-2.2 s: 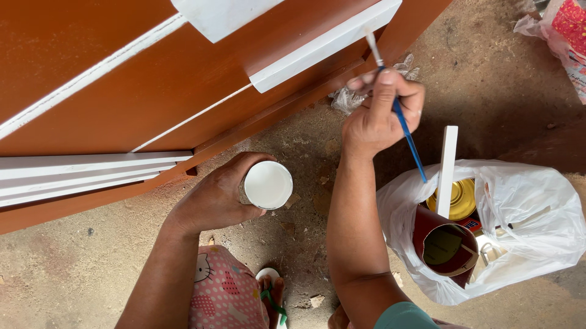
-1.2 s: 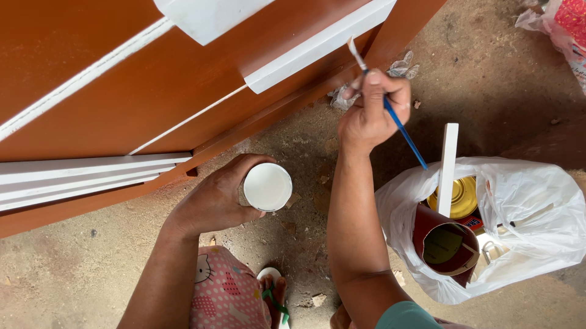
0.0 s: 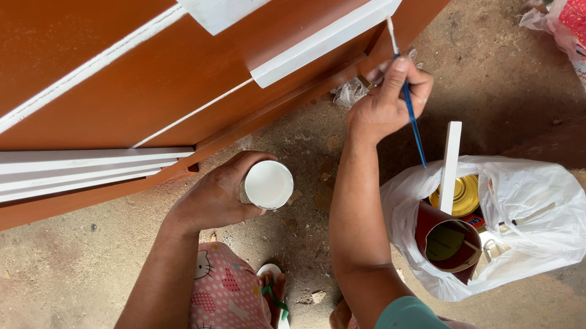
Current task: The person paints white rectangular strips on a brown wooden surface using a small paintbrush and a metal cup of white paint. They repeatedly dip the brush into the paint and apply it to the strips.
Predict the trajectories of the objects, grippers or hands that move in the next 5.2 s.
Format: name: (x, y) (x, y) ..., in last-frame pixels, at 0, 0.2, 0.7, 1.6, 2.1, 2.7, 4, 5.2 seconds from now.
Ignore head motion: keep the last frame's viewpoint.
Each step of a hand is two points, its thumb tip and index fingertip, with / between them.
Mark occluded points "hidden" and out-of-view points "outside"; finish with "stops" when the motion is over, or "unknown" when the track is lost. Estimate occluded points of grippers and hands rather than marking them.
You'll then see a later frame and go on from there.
small blue paintbrush: (407, 92) (397, 95) (340, 121) (367, 195) (321, 195) (338, 188) (399, 112) (374, 109)
metal cup of white paint: (267, 185) (266, 184) (268, 184) (270, 166) (272, 161) (270, 160) (257, 150) (253, 154)
left hand: (264, 213)/(272, 159) (264, 214)/(272, 159) (264, 213)/(275, 158) (269, 184)/(265, 136) (271, 179)/(272, 142) (269, 179)/(270, 139) (269, 170)/(245, 116) (265, 175)/(244, 119)
right hand: (404, 65)/(398, 72) (393, 66)/(387, 75) (321, 96)/(323, 103) (312, 186)/(323, 180) (280, 188)/(289, 179) (286, 186)/(295, 185) (396, 98)/(397, 98) (367, 87)/(370, 88)

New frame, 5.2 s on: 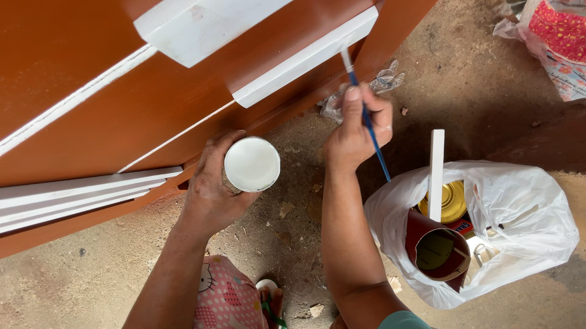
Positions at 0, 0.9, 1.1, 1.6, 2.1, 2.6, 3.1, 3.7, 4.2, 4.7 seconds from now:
small blue paintbrush: (364, 114) (383, 106) (364, 115) (365, 114) (383, 100) (341, 123) (378, 108) (358, 115) (324, 137) (338, 202)
metal cup of white paint: (250, 165) (248, 165) (247, 166) (247, 167) (247, 167) (245, 166) (237, 169) (238, 168) (238, 168) (245, 173)
left hand: (263, 185)/(239, 132) (263, 186)/(237, 132) (262, 187)/(237, 132) (260, 189)/(237, 134) (262, 188)/(235, 135) (258, 189)/(234, 135) (256, 191)/(226, 138) (254, 192)/(227, 138) (256, 189)/(224, 137) (254, 188)/(226, 144)
right hand: (356, 93)/(359, 94) (370, 94)/(372, 96) (358, 93)/(360, 96) (355, 98)/(357, 101) (376, 85)/(379, 87) (325, 106)/(331, 108) (369, 93)/(372, 96) (341, 90)/(347, 94) (307, 119)/(314, 120) (281, 203)/(298, 190)

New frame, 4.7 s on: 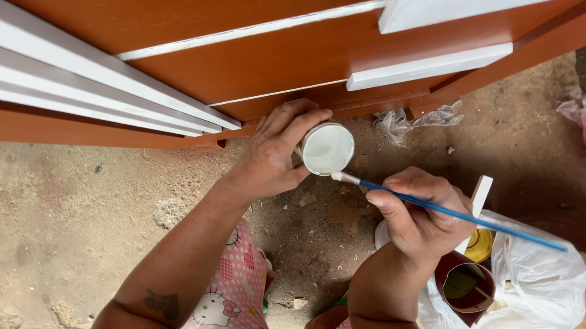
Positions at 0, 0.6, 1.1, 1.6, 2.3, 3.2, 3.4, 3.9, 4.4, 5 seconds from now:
small blue paintbrush: (449, 212) (407, 208) (408, 193) (431, 174) (433, 163) (416, 129) (422, 119) (434, 129) (436, 129) (437, 120)
metal cup of white paint: (326, 149) (333, 152) (339, 150) (337, 142) (347, 124) (324, 126) (321, 127) (317, 129) stops
left hand: (322, 167)/(326, 115) (327, 174)/(335, 118) (322, 170)/(344, 118) (334, 171)/(331, 104) (351, 155)/(338, 94) (328, 156)/(316, 98) (326, 157)/(316, 100) (322, 160)/(312, 100) stops
right hand: (380, 192)/(401, 186) (348, 168)/(366, 167) (358, 171)/(371, 178) (423, 164)/(410, 166) (419, 155)/(423, 153) (407, 116)/(407, 120) (415, 104)/(414, 107) (429, 114)/(429, 119) (429, 112)/(427, 117) (428, 105)/(427, 111)

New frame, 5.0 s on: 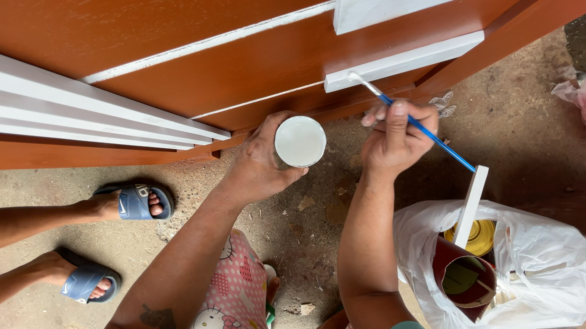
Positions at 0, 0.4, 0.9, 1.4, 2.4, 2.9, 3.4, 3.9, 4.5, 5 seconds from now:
small blue paintbrush: (413, 122) (397, 126) (457, 125) (380, 150) (379, 149) (443, 137) (373, 146) (384, 141) (422, 138) (368, 151)
metal cup of white paint: (299, 142) (297, 142) (293, 142) (292, 140) (292, 141) (289, 142) stops
right hand: (403, 109)/(403, 114) (385, 112)/(387, 118) (458, 108)/(450, 116) (375, 129)/(376, 136) (368, 128)/(370, 136) (444, 117)/(441, 126) (362, 124)/(364, 131) (374, 121)/(376, 129) (418, 116)/(417, 125) (358, 130)/(361, 137)

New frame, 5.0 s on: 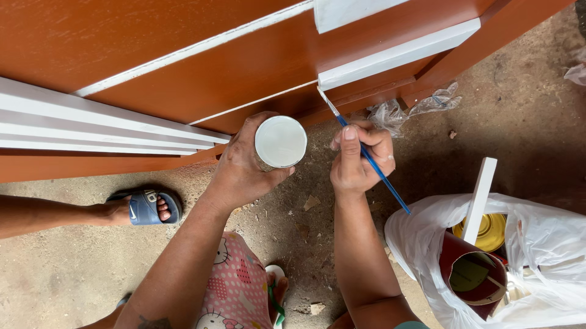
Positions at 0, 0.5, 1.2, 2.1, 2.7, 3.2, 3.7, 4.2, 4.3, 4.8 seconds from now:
small blue paintbrush: (363, 150) (418, 135) (388, 148) (445, 164) outside outside hidden hidden hidden hidden
metal cup of white paint: (279, 143) (282, 143) (284, 145) (300, 148) (512, 197) (474, 214) outside outside outside outside
left hand: (295, 169)/(275, 115) (296, 171)/(276, 116) (299, 174)/(277, 119) (316, 173)/(303, 120) (495, 216)/(521, 155) (457, 235)/(485, 172) outside/(362, 267) outside outside outside
right hand: (352, 129)/(356, 136) (406, 108)/(406, 118) (376, 126)/(376, 136) (440, 143)/(441, 150) outside outside unknown

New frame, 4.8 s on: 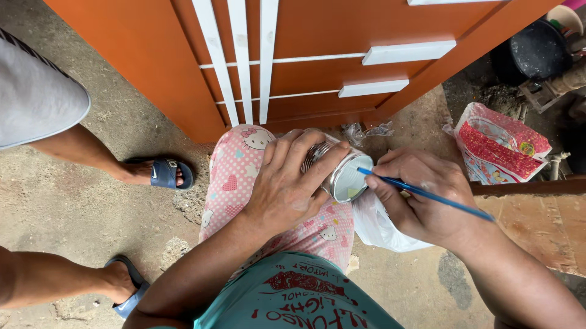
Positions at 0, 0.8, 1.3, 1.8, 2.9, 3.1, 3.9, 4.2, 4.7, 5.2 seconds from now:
small blue paintbrush: (421, 192) (522, 140) (510, 114) (494, 102) (476, 94) (474, 91) (474, 89) (478, 82) (471, 72) (466, 73)
metal cup of white paint: (341, 172) (421, 120) (431, 82) (427, 64) (403, 75) (405, 74) (403, 73) (395, 87) (390, 105) (388, 107)
left hand: (332, 189)/(343, 145) (417, 156)/(419, 88) (425, 111)/(435, 47) (425, 92)/(432, 27) (398, 99)/(409, 47) (399, 97)/(410, 48) (396, 97)/(407, 48) (387, 104)/(408, 61) (377, 117)/(402, 86) (376, 120)/(401, 90)
right hand: (368, 180)/(381, 173) (502, 131)/(498, 135) (501, 108)/(494, 102) (473, 93)/(481, 90) (457, 91)/(465, 86) (456, 89)/(461, 85) (457, 87)/(462, 82) (465, 79)/(468, 77) (456, 64)/(460, 64) (452, 65)/(454, 67)

